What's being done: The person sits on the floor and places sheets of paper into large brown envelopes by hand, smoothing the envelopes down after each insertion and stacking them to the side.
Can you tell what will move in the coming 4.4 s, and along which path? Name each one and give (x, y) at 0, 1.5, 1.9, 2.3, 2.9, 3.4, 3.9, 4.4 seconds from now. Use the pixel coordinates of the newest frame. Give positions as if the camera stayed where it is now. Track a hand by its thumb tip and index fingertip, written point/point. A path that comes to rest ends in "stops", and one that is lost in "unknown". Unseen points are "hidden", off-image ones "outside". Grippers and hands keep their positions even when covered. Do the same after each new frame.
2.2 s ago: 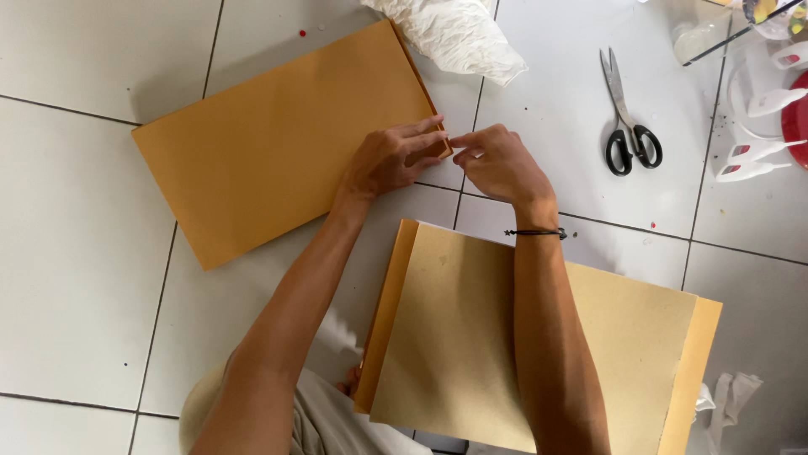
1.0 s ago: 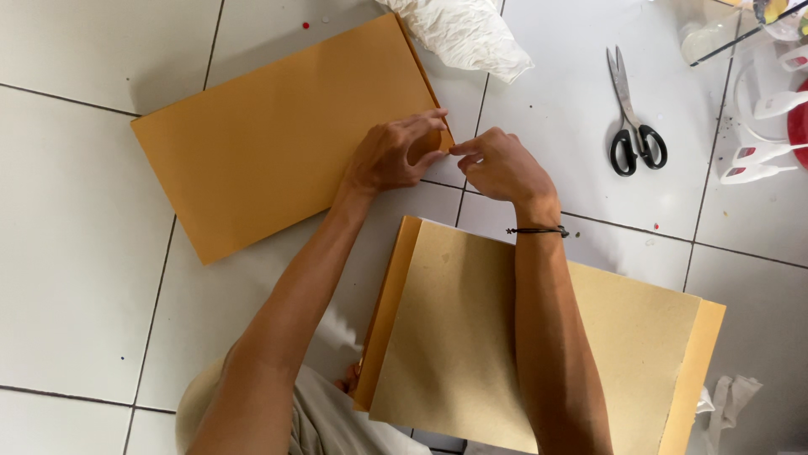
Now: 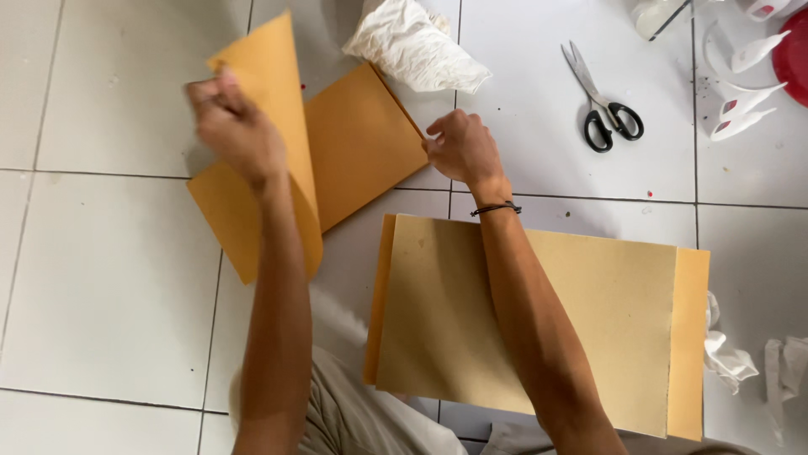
orange-brown paper sheet: (268, 158) (533, 333) (532, 342) (538, 344) (539, 338) (537, 335) (535, 331) (532, 323)
left hand: (219, 76)/(232, 95) (388, 304)/(372, 287) (388, 317)/(377, 300) (392, 320)/(381, 302) (393, 318)/(379, 299) (395, 316)/(380, 297) (393, 315)/(379, 296) (395, 306)/(370, 285)
right hand: (431, 142)/(431, 135) (656, 362)/(680, 346) (678, 394)/(714, 357) (687, 396)/(722, 360) (691, 393)/(719, 361) (679, 405)/(715, 362) (677, 400)/(711, 357) (671, 390)/(710, 354)

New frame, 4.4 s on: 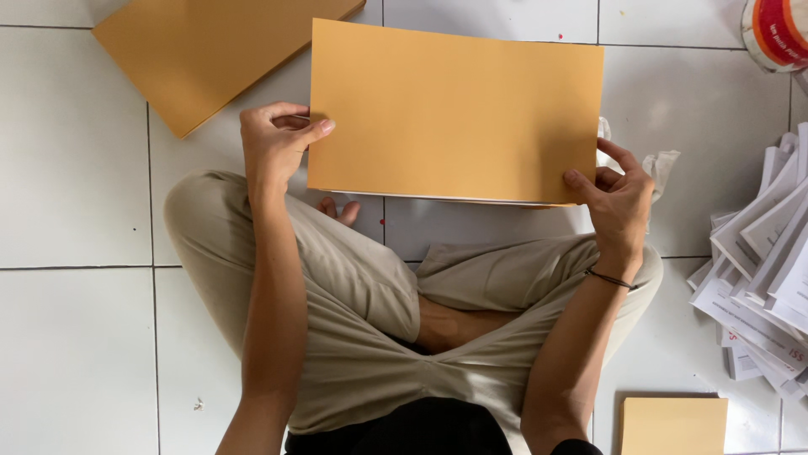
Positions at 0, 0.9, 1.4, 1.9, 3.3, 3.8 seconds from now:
left hand: (334, 123)/(309, 111) (332, 126)/(318, 113) (333, 127)/(319, 115) (331, 125)/(317, 111) (395, 72)/(377, 22) (435, 58)/(426, 40)
right hand: (567, 172)/(597, 141) (570, 169)/(595, 140) (572, 168)/(601, 142) (299, 136)/(311, 80) (488, 126)/(535, 78) (487, 127)/(535, 76)

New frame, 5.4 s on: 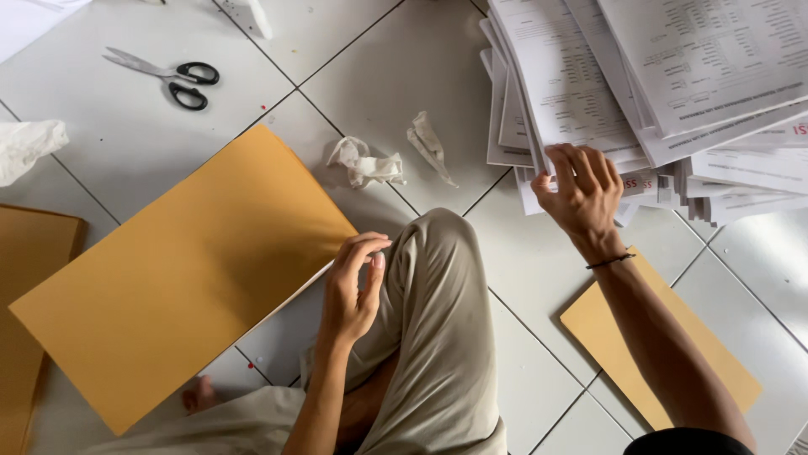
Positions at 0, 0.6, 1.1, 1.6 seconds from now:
bound document with tan back cover: (566, 78) (566, 69) (553, 172) outside
left hand: (378, 256)/(391, 245) (347, 280)/(363, 272) (284, 322)/(221, 284) outside
right hand: (551, 171)/(548, 153) (563, 125)/(565, 130) (713, 298)/(698, 304) unknown

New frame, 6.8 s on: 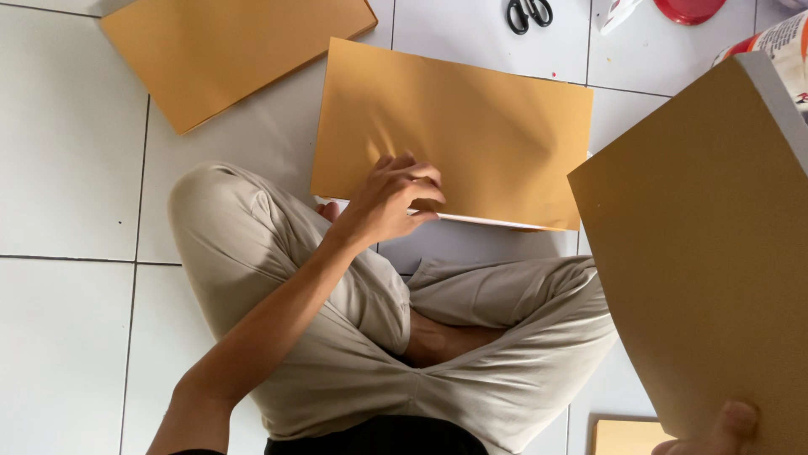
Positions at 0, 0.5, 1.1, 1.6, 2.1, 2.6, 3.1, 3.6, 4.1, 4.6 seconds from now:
bound document with tan back cover: hidden hidden (611, 172) (549, 156) (497, 126) (463, 138) (455, 136) (451, 138) (444, 127) (425, 139)
left hand: (433, 216)/(443, 200) (433, 214)/(439, 196) (392, 162)/(386, 68) (388, 152)/(334, 29) (365, 132)/(361, 124) (359, 134)/(336, 142) (352, 143)/(334, 121) (349, 126)/(329, 94) (365, 55)/(362, 46) (364, 44)/(357, 52)

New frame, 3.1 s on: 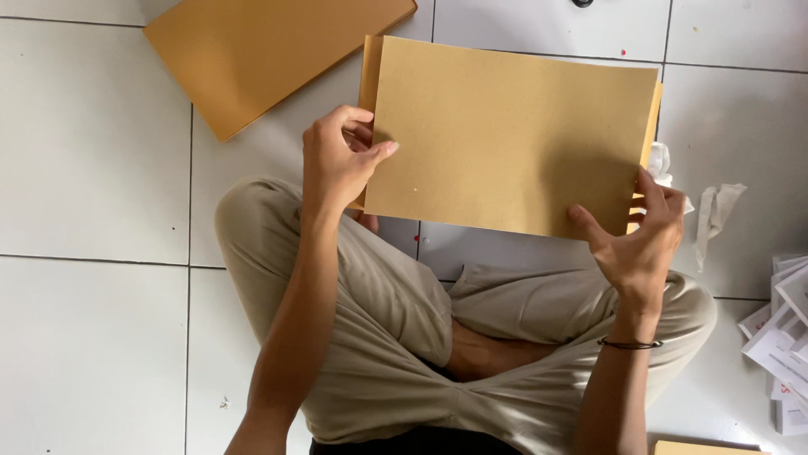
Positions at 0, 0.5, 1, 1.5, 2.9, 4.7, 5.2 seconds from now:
bound document with tan back cover: (508, 136) (502, 141) (493, 130) (466, 146) (464, 145) (500, 137) (490, 137)
left hand: (392, 148)/(374, 125) (389, 131)/(368, 96) (407, 49)/(403, 38) (405, 36)/(397, 45) (396, 40)/(390, 52) (403, 34)/(393, 14) (400, 37)/(395, 40)
right hand: (574, 210)/(637, 168) (565, 213)/(628, 171) (382, 220)/(382, 173) (377, 216)/(377, 171) (576, 206)/(611, 185) (439, 217)/(461, 208) (382, 222)/(400, 205)

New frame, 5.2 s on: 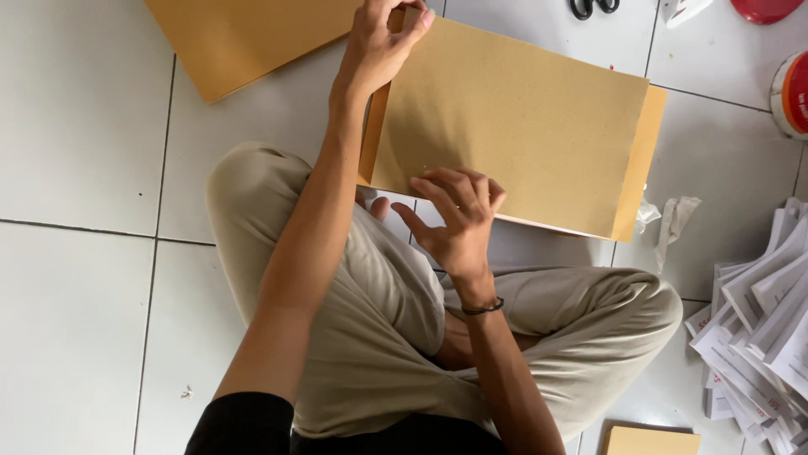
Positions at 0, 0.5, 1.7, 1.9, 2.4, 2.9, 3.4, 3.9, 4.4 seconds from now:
left hand: (428, 12)/(420, 15) (428, 13)/outside (630, 76)/(605, 81) (631, 77)/(607, 81) (629, 77)/(607, 76) (617, 89)/(599, 81) (623, 92)/(614, 72) (501, 142)/(517, 98) (277, 61)/(275, 40)
right hand: (392, 201)/(414, 184) (398, 202)/(416, 185) (596, 237)/(630, 223) (600, 238)/(634, 224) (629, 242)/(652, 220) (634, 240)/(646, 231) (629, 233)/(618, 236) (605, 233)/(612, 229) (594, 227)/(616, 222)

